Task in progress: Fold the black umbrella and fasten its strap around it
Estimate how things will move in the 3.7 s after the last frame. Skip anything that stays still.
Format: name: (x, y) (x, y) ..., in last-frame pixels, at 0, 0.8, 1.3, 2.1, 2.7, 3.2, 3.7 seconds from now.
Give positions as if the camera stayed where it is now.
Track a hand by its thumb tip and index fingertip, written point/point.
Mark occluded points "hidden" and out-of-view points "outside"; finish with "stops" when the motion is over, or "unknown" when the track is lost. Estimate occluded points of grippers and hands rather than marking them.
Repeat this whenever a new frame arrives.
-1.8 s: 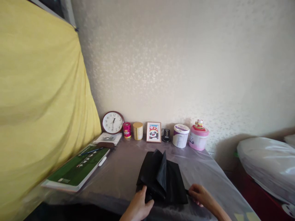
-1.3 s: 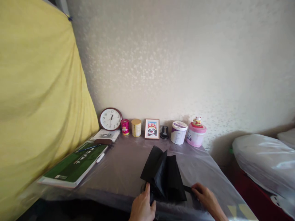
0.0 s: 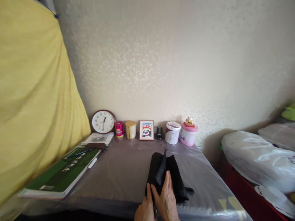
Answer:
left hand: (151, 215)/(148, 184) (151, 214)/(150, 192) (156, 212)/(156, 184) unknown
right hand: (155, 186)/(169, 172) (146, 179)/(147, 173) (152, 174)/(147, 173) (147, 181)/(146, 179) (150, 158)/(150, 160) (176, 158)/(176, 158) (169, 168)/(169, 165)

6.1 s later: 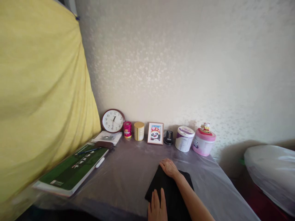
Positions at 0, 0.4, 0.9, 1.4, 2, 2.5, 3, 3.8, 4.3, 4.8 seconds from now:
left hand: (157, 205)/(161, 190) (157, 208)/(161, 190) outside/(161, 190) outside/(161, 192) outside/(159, 198) outside/(155, 197) outside/(171, 192) outside/(162, 189) outside/(162, 188) outside/(160, 188)

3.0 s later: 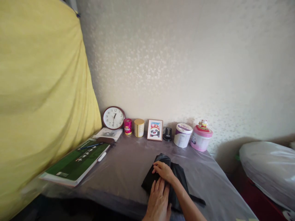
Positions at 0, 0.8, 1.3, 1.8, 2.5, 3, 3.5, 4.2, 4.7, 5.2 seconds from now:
left hand: (172, 207)/(169, 182) (161, 213)/(161, 180) (160, 213)/(160, 180) (154, 208)/(159, 179) (155, 207)/(159, 179) (157, 207)/(158, 179) (160, 206)/(155, 183) (168, 202)/(168, 186) (163, 201)/(163, 181) (158, 197)/(161, 181)
right hand: (155, 166)/(152, 166) (159, 166)/(155, 164) (165, 156)/(164, 154) unknown

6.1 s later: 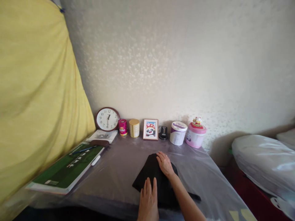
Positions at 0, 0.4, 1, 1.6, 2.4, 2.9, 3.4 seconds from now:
left hand: (151, 207)/(154, 179) (148, 205)/(152, 179) (149, 203)/(152, 179) (150, 203)/(153, 179) (150, 203)/(147, 186) (152, 199)/(156, 180) (147, 195)/(154, 179)
right hand: (159, 157)/(158, 154) (178, 166)/(176, 171) (177, 167)/(177, 174) (163, 153)/(162, 154) (151, 156)/(152, 155) (149, 168)/(146, 171) (153, 158)/(150, 158)

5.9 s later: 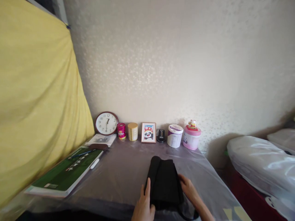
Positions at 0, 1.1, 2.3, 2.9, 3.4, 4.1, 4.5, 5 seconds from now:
left hand: (147, 208)/(148, 179) (149, 210)/(148, 182) (150, 202)/(150, 190) (147, 203)/(154, 183) (145, 202)/(153, 181) (144, 208)/(151, 182) (144, 211)/(151, 182) (147, 207)/(150, 188)

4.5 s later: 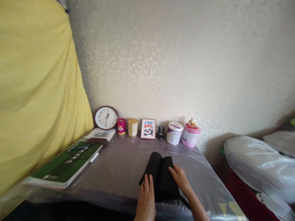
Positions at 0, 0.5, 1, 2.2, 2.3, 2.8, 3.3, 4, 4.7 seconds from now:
left hand: (144, 204)/(150, 177) (146, 200)/(149, 182) (147, 199)/(144, 183) (146, 196)/(153, 177) (146, 196)/(153, 177) (146, 199)/(152, 177) (144, 202)/(151, 176) (143, 202)/(151, 176) (144, 203)/(154, 178)
right hand: (169, 167)/(169, 170) (152, 158)/(152, 158) (148, 160)/(147, 159) (151, 156)/(149, 156) (152, 154)/(150, 153) (159, 156)/(158, 153) (172, 167)/(171, 170) (166, 163)/(165, 165) (159, 157)/(158, 158)

